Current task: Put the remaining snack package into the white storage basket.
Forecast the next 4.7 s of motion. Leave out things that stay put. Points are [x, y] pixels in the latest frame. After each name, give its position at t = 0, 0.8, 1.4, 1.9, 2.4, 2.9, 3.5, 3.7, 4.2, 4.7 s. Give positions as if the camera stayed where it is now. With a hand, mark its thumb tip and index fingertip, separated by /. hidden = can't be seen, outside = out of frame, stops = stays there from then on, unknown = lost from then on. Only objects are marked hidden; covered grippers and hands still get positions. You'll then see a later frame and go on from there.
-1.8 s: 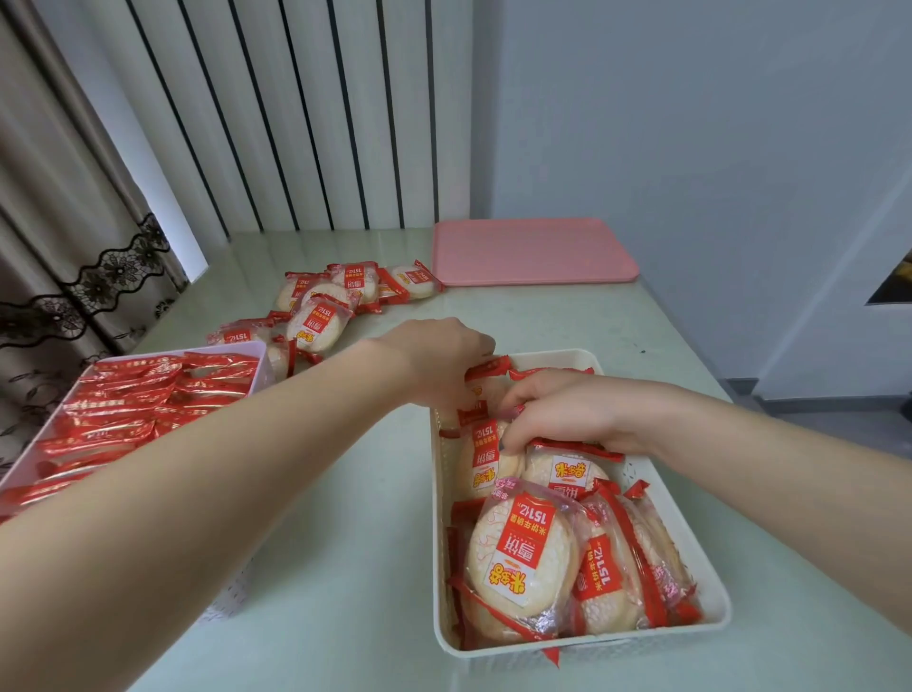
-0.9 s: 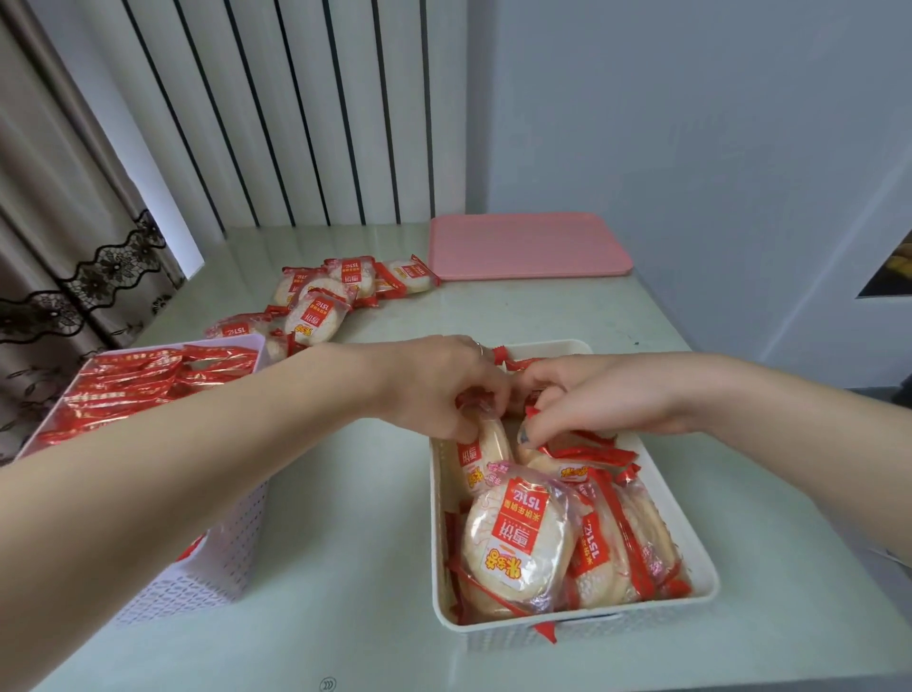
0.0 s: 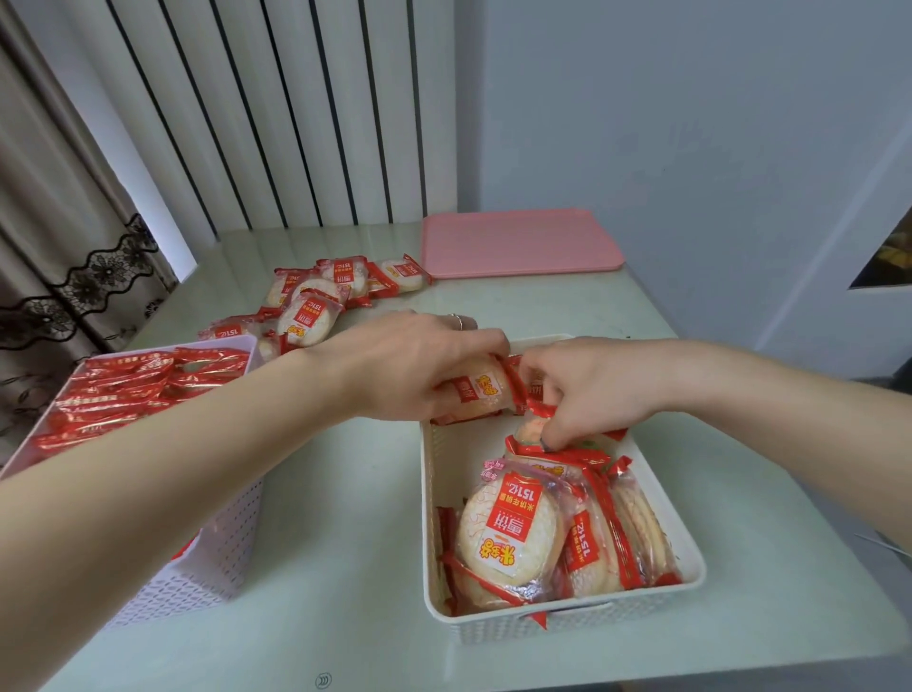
red-trimmed rice cracker packet: [475, 390] [472, 406] [469, 407] [469, 407] [469, 407] [469, 407] [469, 407] [469, 407] hidden hidden
red-trimmed rice cracker packet: [544, 429] [558, 410] [518, 383] [546, 374] [533, 388] [526, 378] stops
red-trimmed rice cracker packet: [556, 461] [556, 461] [556, 461] [556, 461] [556, 461] [556, 461] [525, 450] [514, 453] [457, 433] [485, 451]
left hand: [461, 389]/[506, 345] [462, 381]/[466, 352] [470, 373]/[489, 343] [482, 392]/[487, 330] [456, 384]/[479, 331] [453, 397]/[463, 336] [458, 377]/[458, 333] [458, 389]/[464, 336] [460, 419]/[448, 362] [462, 411]/[448, 353]
right hand: [540, 441]/[529, 402] [554, 385]/[519, 374] [541, 369]/[530, 387] [546, 365]/[575, 365] [552, 384]/[540, 343] [542, 389]/[537, 346] [553, 443]/[544, 441] [548, 446]/[532, 432] [481, 391]/[478, 370] [497, 514]/[469, 452]

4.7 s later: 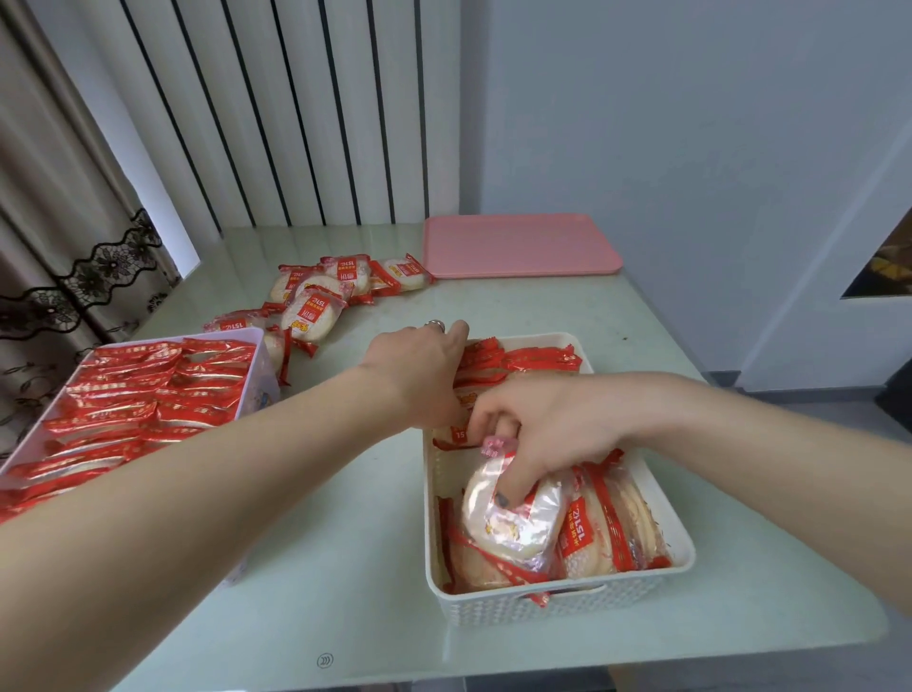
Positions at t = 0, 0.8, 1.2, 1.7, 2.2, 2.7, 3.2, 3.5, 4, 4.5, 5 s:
red-trimmed rice cracker packet: [513, 507] [538, 396] [533, 412] [538, 414] [538, 414] [538, 414] hidden hidden hidden hidden hidden
red-trimmed rice cracker packet: [477, 566] [477, 566] [477, 566] [477, 566] [507, 548] [508, 404] [464, 469] [459, 475] [490, 439] stops
red-trimmed rice cracker packet: [581, 531] [581, 531] [581, 531] [581, 531] [574, 481] [590, 386] [540, 418] stops
left hand: [462, 405]/[449, 349] [466, 404]/[480, 348] [472, 397]/[481, 352] [471, 390]/[472, 360] [516, 548]/[528, 469] [495, 416]/[500, 395] [484, 474]/[473, 431] [477, 482]/[468, 405] [478, 417]/[499, 383] [496, 436]/[485, 351] [496, 419]/[490, 326]
right hand: [496, 503]/[469, 443] [555, 386]/[549, 358] [556, 386]/[516, 359] [544, 509]/[540, 476] [569, 454]/[541, 422] [587, 369]/[535, 334] [560, 391]/[533, 370] [586, 404]/[545, 378] [558, 398]/[515, 345] [532, 417]/[510, 337] [526, 409]/[515, 335]

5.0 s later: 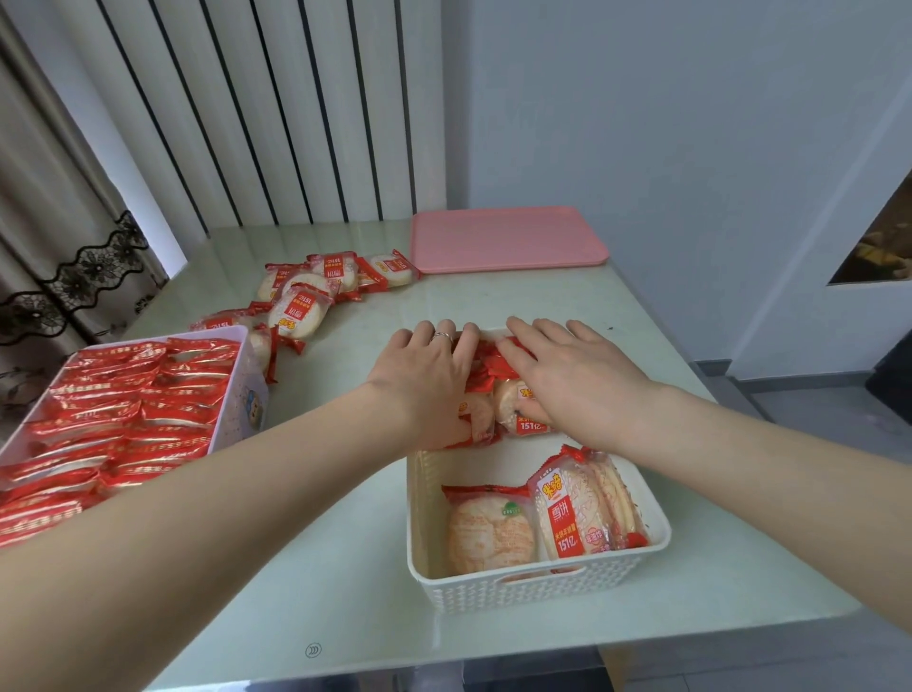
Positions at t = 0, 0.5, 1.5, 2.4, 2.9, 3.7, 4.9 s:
red-trimmed rice cracker packet: [490, 532] [490, 532] [473, 512] [459, 455] [478, 435] [467, 441] hidden
red-trimmed rice cracker packet: [570, 509] [570, 509] [551, 418] [525, 410] [526, 434] stops
red-trimmed rice cracker packet: [617, 499] [617, 499] [617, 499] [617, 499] [617, 499] [617, 499] [456, 461]
left hand: [481, 409]/[473, 317] [488, 418]/[468, 320] [480, 491]/[474, 461] [452, 440]/[462, 422] [465, 417]/[489, 349] [467, 437]/[469, 321] [430, 452]/[443, 323]
right hand: [510, 398]/[498, 326] [545, 370]/[547, 365] [542, 389]/[509, 362] [529, 390]/[504, 381] [540, 430]/[493, 326] [507, 410]/[495, 335] [481, 444]/[463, 420]

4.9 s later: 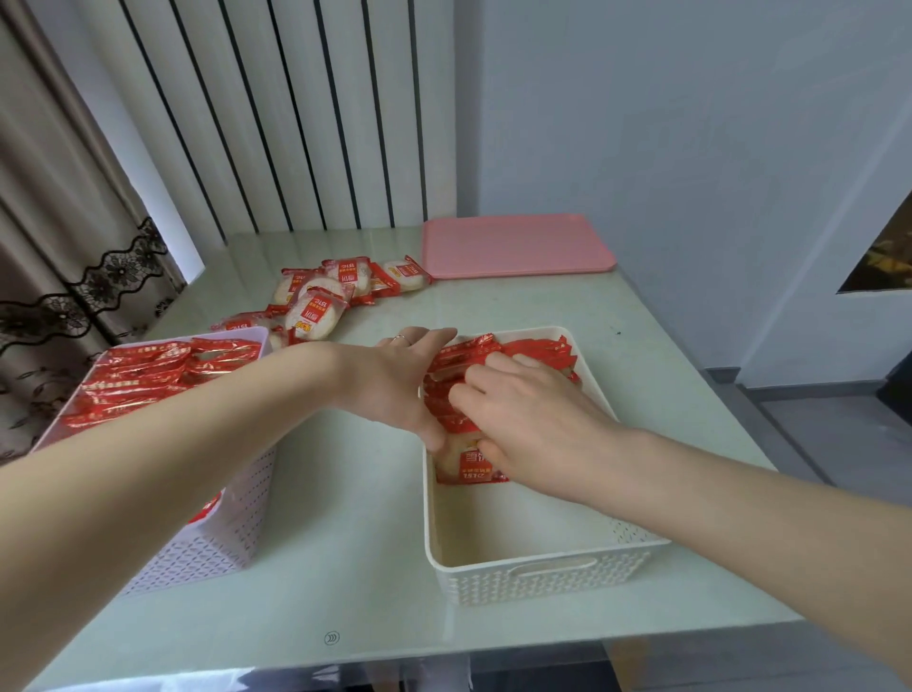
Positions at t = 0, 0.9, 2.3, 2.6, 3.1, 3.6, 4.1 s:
red-trimmed rice cracker packet: [405, 275] [405, 275] [405, 297] [402, 289] [361, 275] [359, 285] [402, 237]
bunch of rice cracker packets: [329, 298] [329, 298] [339, 302] [343, 298] [338, 298] [357, 296] [401, 254]
left hand: [445, 449]/[457, 325] [459, 414]/[439, 306] [331, 330]/[293, 301] [333, 325]/[298, 291] [339, 312]/[311, 277] [355, 317]/[350, 298] [386, 285]/[375, 230]
right hand: [493, 442]/[476, 418] [489, 434]/[461, 316] [406, 300]/[394, 294] [397, 285]/[396, 280] [355, 265]/[363, 270] [346, 274]/[362, 276] [395, 226]/[395, 234]

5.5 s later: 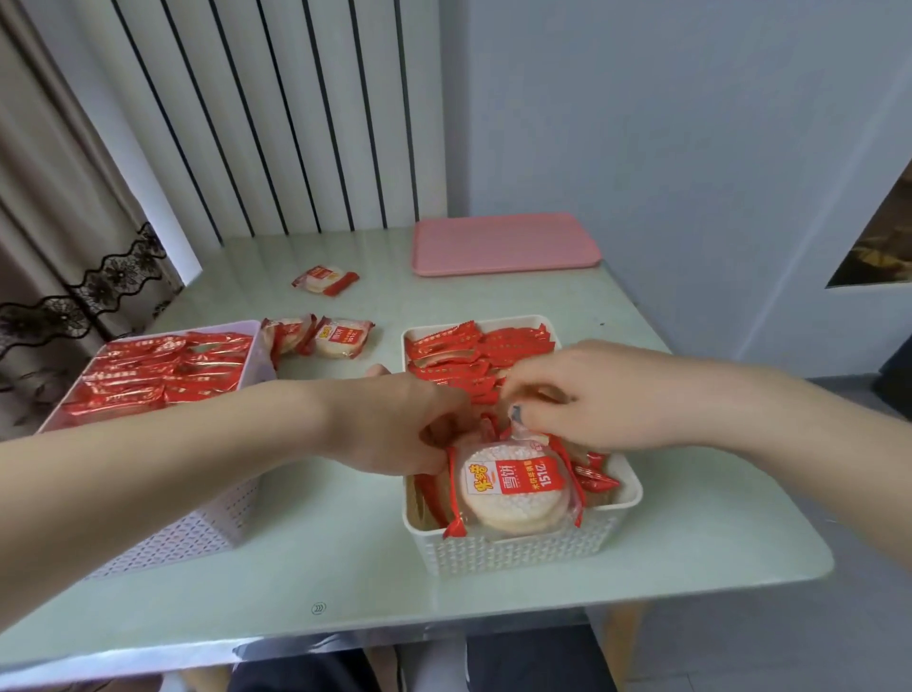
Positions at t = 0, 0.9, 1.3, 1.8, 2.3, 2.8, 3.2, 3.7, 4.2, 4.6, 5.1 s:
red-trimmed rice cracker packet: [513, 485] [513, 485] [513, 485] [513, 485] [513, 485] [513, 485] [513, 485] [513, 485] [513, 485] [513, 485] [547, 496]
red-trimmed rice cracker packet: [530, 432] [555, 375] [546, 352] [536, 386] [528, 400] [524, 414] hidden hidden hidden hidden hidden
red-trimmed rice cracker packet: hidden [457, 454] [457, 454] [457, 454] [463, 449] [471, 441] [453, 424] [465, 447] [458, 456] [458, 456] hidden
red-trimmed rice cracker packet: hidden hidden hidden hidden hidden hidden hidden hidden [556, 415] [557, 405] [541, 426]
left hand: [447, 456]/[471, 428] [511, 380]/[510, 363] [528, 354]/[525, 330] [490, 400]/[473, 374] [444, 453]/[451, 430] [474, 445]/[461, 422] [475, 380]/[491, 387] [472, 448]/[512, 405] [473, 435]/[481, 385] [486, 408]/[513, 417] [530, 517]/[527, 479]
right hand: [507, 409]/[508, 413] [563, 348]/[539, 326] [575, 357]/[552, 291] [535, 376]/[497, 340] [531, 381]/[526, 365] [538, 414]/[537, 392] [485, 448]/[497, 445] [498, 440]/[559, 456] [549, 403]/[544, 369] [544, 383]/[543, 340] [549, 436]/[547, 416]

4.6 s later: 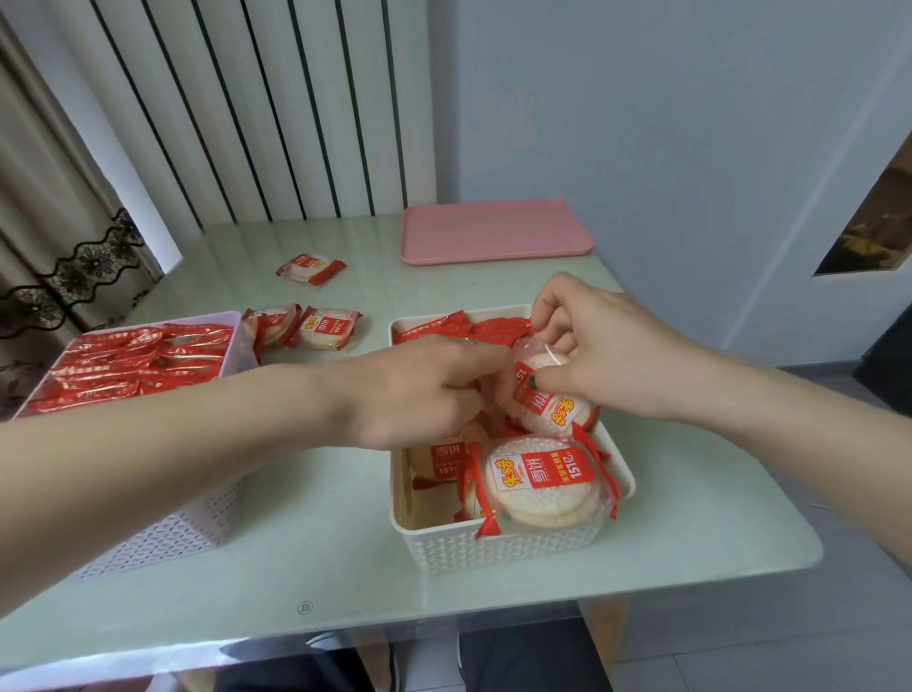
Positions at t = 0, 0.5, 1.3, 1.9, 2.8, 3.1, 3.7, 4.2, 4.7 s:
red-trimmed rice cracker packet: [540, 481] [540, 496] [444, 412] [456, 476] [459, 451] hidden hidden hidden hidden
red-trimmed rice cracker packet: [549, 398] [532, 419] [541, 422] [525, 410] hidden hidden hidden hidden hidden
red-trimmed rice cracker packet: hidden hidden [553, 467] [553, 467] [540, 447] [535, 441] [546, 456] [540, 461] [535, 465]
red-trimmed rice cracker packet: hidden hidden [517, 501] [517, 501] [517, 501] [514, 492] [481, 481] [479, 481] [472, 483]
left hand: [475, 402]/[504, 411] [521, 515]/[518, 474] [451, 396]/[465, 371] [447, 473]/[491, 449] [454, 464]/[465, 368] [485, 485]/[483, 452] [482, 450]/[472, 441] [466, 491]/[516, 456] [477, 490]/[474, 358]
right hand: [536, 375]/[535, 331] [541, 429]/[538, 409] [518, 389]/[502, 401] [523, 408]/[512, 388] [567, 418]/[529, 414] [550, 422]/[521, 403] [538, 423]/[529, 397] [523, 463]/[513, 455] [513, 483]/[474, 337]

